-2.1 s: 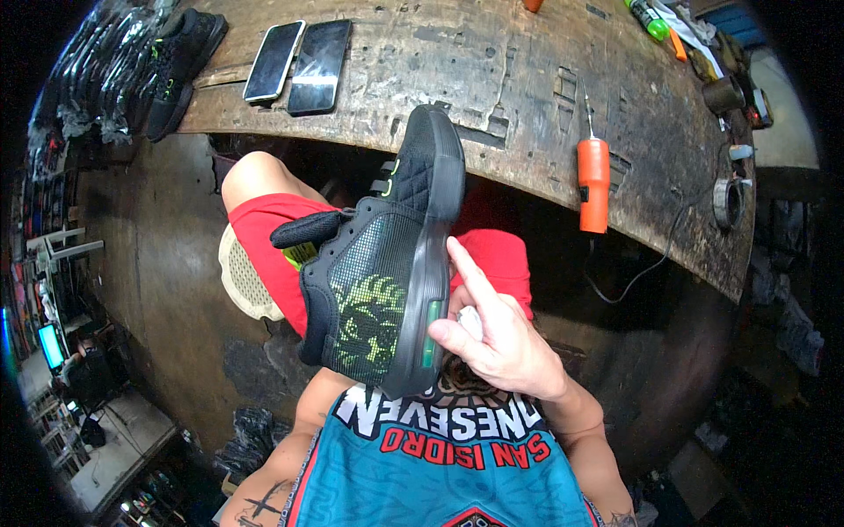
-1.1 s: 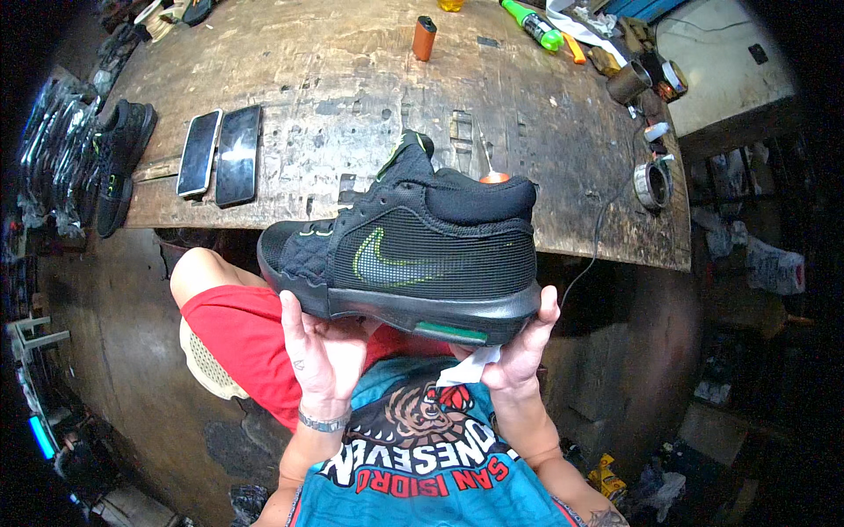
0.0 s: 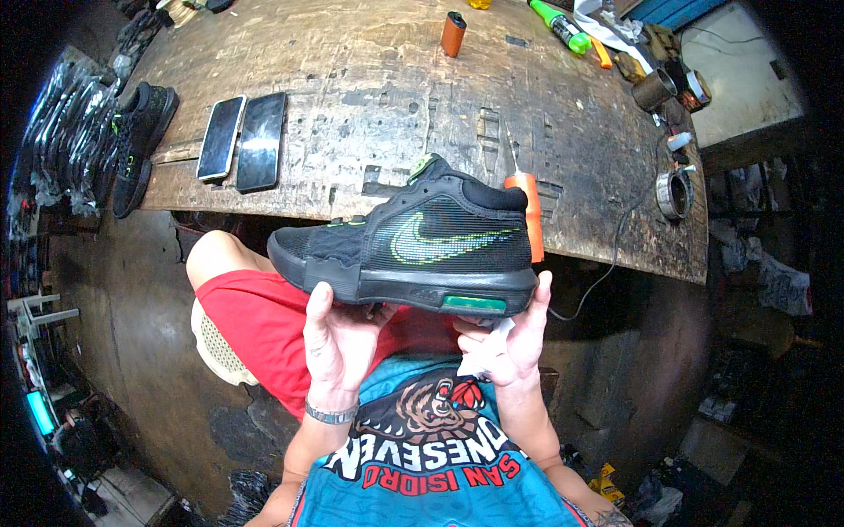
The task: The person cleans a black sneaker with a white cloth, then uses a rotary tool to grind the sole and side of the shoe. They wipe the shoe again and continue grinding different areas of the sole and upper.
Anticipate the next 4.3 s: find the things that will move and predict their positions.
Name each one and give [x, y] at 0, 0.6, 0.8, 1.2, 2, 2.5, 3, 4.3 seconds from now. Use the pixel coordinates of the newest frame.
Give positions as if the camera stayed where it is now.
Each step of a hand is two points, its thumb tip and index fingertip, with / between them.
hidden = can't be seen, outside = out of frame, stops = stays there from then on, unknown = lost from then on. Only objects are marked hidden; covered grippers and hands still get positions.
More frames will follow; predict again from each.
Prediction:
black sneaker with green logo: [406, 250] [395, 251] [389, 252] [388, 253] [409, 294] [411, 315] [409, 317] [398, 307]
white cloth: [485, 350] [474, 334] [470, 335] [465, 342] [420, 154] stops
orange rotary tool: [527, 211] [527, 211] [527, 211] [527, 211] [521, 194] [513, 321] [478, 374] [451, 379]
left hand: [316, 285]/[344, 249] [349, 290]/[348, 255] [353, 298]/[340, 257] [327, 289]/[330, 250] [368, 272]/[348, 261] [370, 301]/[355, 273] [375, 308]/[358, 278] [373, 309]/[351, 264]
right hand: [552, 276]/[474, 269] [525, 272]/[471, 264] [516, 270]/[468, 262] [511, 278]/[459, 275] [511, 209]/[544, 169] [532, 356]/[538, 267] [506, 432]/[475, 341] [434, 397]/[437, 366]

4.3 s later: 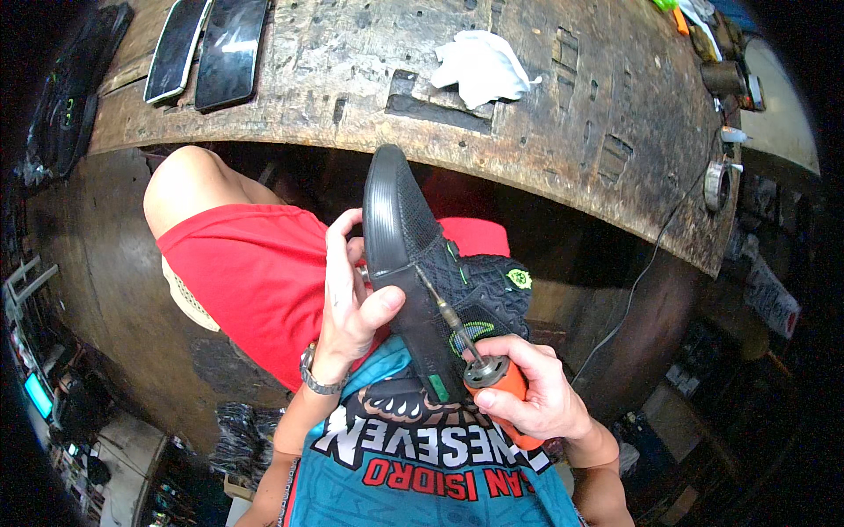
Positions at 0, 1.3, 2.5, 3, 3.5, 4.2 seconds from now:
orange rotary tool: [498, 387] [491, 382] [489, 382] [489, 381] [488, 378] [733, 257]
right hand: [471, 401]/[472, 355] [459, 398]/[467, 351] [456, 397]/[466, 351] [458, 397]/[464, 350] [456, 394]/[464, 349] [747, 247]/[737, 217]

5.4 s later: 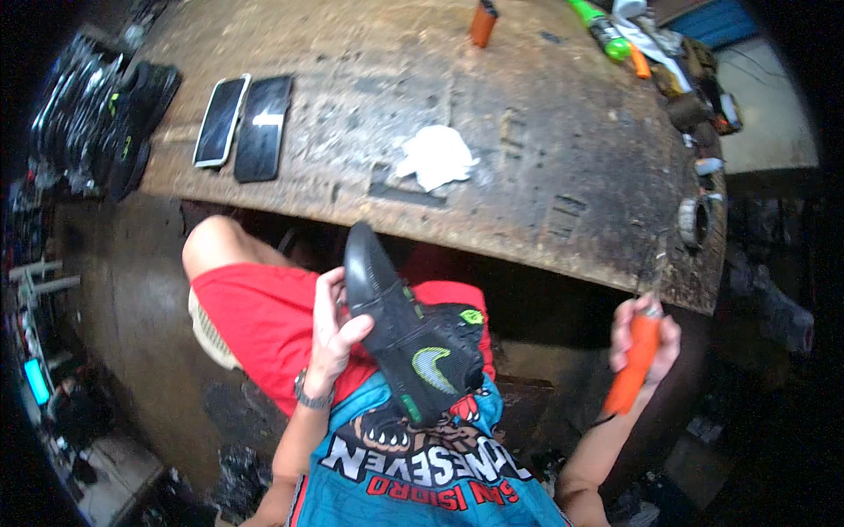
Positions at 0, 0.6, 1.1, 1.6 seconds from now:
black sneaker with green logo: [409, 329] [398, 317] stops
orange rotary tool: [637, 353] [453, 387] stops
left hand: [369, 321]/[346, 267] [375, 328]/[342, 251] stops
right hand: [669, 320]/[640, 302] [426, 395]/[433, 322] stops

